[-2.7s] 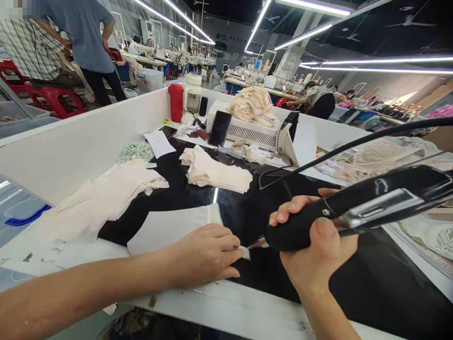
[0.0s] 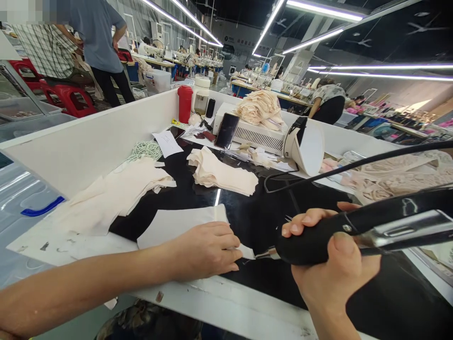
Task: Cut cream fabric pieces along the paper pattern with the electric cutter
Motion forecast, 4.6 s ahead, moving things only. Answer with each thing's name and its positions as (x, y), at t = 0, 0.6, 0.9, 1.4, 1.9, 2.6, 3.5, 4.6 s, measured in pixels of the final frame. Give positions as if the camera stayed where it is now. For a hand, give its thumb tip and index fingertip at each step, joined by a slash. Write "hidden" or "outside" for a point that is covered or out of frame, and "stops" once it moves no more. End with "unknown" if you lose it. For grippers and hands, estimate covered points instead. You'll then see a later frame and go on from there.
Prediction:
black electric cutter: (368, 225) (359, 234) (357, 235) (365, 240) (372, 238) (366, 238) (353, 207) (370, 218)
left hand: (239, 268)/(236, 258) (232, 245)/(227, 247) (232, 241)/(228, 244) (231, 245)/(229, 251) (228, 245)/(230, 249) (233, 248)/(230, 252) stops
right hand: (324, 222)/(339, 208) (318, 223)/(337, 211) (319, 225)/(337, 211) (330, 235)/(342, 217) (328, 235)/(341, 218) (333, 233)/(344, 216) (299, 204)/(317, 197) (313, 214)/(332, 205)

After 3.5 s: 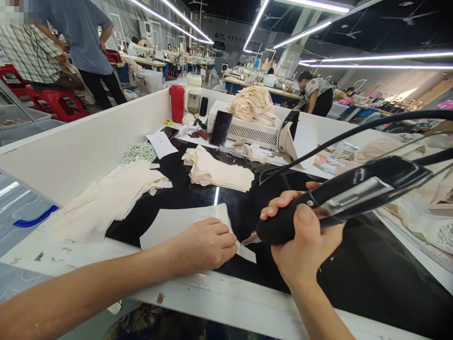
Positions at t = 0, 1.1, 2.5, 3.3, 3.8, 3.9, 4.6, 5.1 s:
black electric cutter: (343, 196) (360, 206) (368, 220) (369, 207) (342, 196) (335, 196) (324, 190) (328, 187)
cream fabric piece: (183, 222) (181, 220) (181, 221) (217, 236) (211, 257) (211, 253) (205, 249) (204, 249)
left hand: (233, 247)/(231, 249) (231, 246)/(231, 250) (227, 243)/(234, 249) (225, 228)/(226, 230) (224, 240)/(222, 245) (228, 235)/(230, 232) (233, 248)/(237, 230) (233, 245)/(239, 231)
right hand: (292, 198)/(310, 189) (306, 206)/(324, 196) (313, 220)/(327, 205) (317, 202)/(335, 196) (314, 188)/(321, 188) (307, 188)/(314, 189) (293, 188)/(299, 190) (294, 184)/(299, 187)

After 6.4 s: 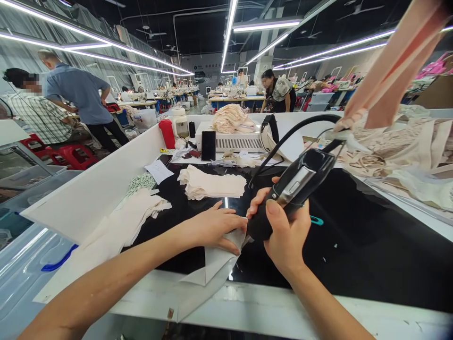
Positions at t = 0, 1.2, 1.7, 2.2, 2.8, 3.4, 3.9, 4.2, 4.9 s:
black electric cutter: (294, 187) hidden hidden (308, 198) (322, 207) (321, 208) (288, 168) (281, 169) (286, 173)
cream fabric piece: (214, 262) hidden hidden (223, 246) (226, 249) (222, 252) stops

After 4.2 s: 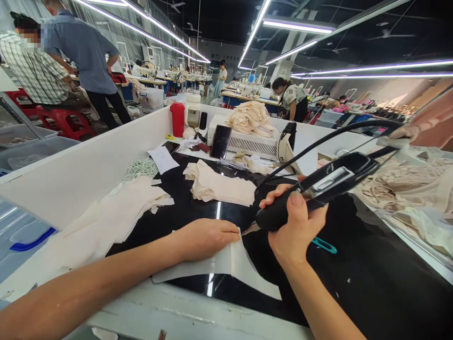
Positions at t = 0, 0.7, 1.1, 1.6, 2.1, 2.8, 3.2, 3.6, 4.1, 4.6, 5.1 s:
black electric cutter: (320, 189) (326, 196) (326, 197) (334, 202) (329, 203) (334, 209) (399, 247) (412, 254) (369, 229) (354, 218) (334, 211)
cream fabric piece: (217, 262) (217, 261) (216, 260) (218, 264) (217, 264) (216, 263) (202, 238) (198, 238) stops
left hand: (224, 237)/(239, 244) (223, 237)/(235, 245) (222, 237)/(236, 245) (223, 246)/(235, 256) (222, 246)/(234, 256) (221, 245)/(233, 254) (230, 259)/(241, 273) (228, 267)/(240, 273) (231, 270)/(242, 275) (233, 269)/(243, 274) (230, 267)/(244, 272)
right hand: (288, 187)/(300, 186) (292, 195)/(303, 191) (293, 195)/(304, 191) (301, 201)/(311, 195) (293, 203)/(304, 196) (297, 210)/(310, 201) (340, 242)/(351, 226) (347, 254)/(357, 233) (320, 229)/(330, 214) (305, 217)/(318, 208) (294, 209)/(309, 202)

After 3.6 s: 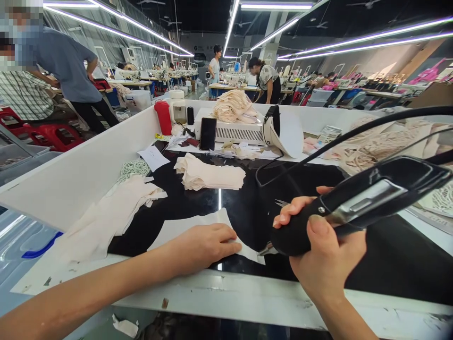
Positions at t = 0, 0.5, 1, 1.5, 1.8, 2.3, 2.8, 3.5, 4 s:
black electric cutter: (361, 203) (330, 189) (318, 182) (304, 180) (312, 178) (362, 166) stops
cream fabric piece: (195, 225) (192, 227) (191, 227) (192, 228) (206, 233) (208, 238) (216, 170) (211, 178) (212, 178)
left hand: (224, 246)/(236, 251) (227, 248)/(238, 251) (229, 247)/(239, 251) (227, 247)/(240, 250) (228, 233)/(234, 236) (239, 205)/(240, 207) (208, 148)/(216, 142) (190, 163)/(192, 159) (148, 190)/(144, 185)
right hand: (305, 209)/(320, 194) (285, 194)/(299, 182) (274, 187)/(289, 178) (266, 182)/(282, 175) (281, 183)/(293, 175) (240, 242)/(235, 229) (236, 170)/(235, 172) (234, 174)/(232, 170) (219, 197)/(218, 195)

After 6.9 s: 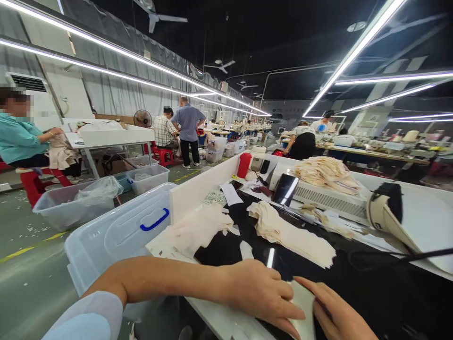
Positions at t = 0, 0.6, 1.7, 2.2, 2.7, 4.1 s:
cream fabric piece: (297, 300) (282, 298) (272, 291) (268, 294) (279, 297) (265, 283)
left hand: outside/(289, 312) outside/(286, 321) (230, 247)/(235, 254) (220, 245)/(232, 257) (276, 310)/(282, 312) outside
right hand: (313, 293)/(292, 278) (341, 320)/(297, 288) outside/(281, 312) outside/(345, 334) unknown

